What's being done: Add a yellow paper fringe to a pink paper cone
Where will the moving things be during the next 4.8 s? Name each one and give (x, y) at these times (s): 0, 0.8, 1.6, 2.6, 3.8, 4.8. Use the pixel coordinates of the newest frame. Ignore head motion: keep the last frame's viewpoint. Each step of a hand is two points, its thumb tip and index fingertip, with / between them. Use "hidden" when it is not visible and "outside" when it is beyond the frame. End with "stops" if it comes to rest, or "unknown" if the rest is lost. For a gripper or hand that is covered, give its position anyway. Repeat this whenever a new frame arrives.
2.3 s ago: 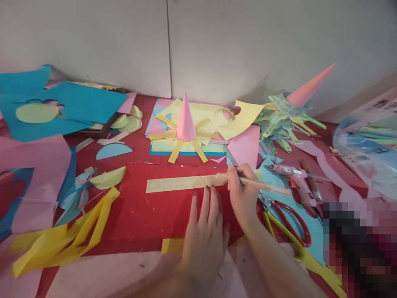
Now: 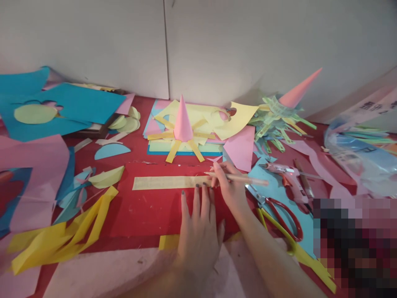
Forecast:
pale yellow paper strip: (176, 182) (176, 183) (187, 179) (182, 172) stops
light pink pen: (238, 178) (238, 169) (240, 170) (233, 154) stops
left hand: (222, 218)/(212, 193) (209, 190)/(208, 184) (199, 161)/(196, 166) (194, 163)/(192, 160) (194, 162)/(190, 161) (192, 159)/(190, 160)
right hand: (217, 164)/(215, 173) (220, 160)/(217, 170) (219, 157)/(219, 168) (212, 147)/(213, 157) (211, 149)/(212, 161) (211, 148)/(214, 160)

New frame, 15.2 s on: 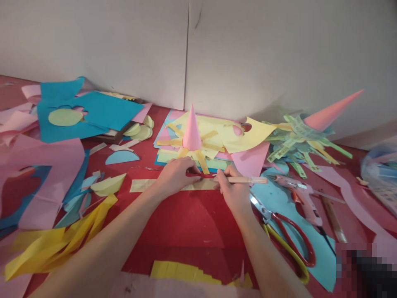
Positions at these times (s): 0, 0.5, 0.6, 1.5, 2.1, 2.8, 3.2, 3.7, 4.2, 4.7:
right hand: (219, 170)/(226, 184) (220, 171)/(227, 184) (221, 171)/(227, 184) (222, 168)/(222, 177) (210, 175)/(219, 189) stops

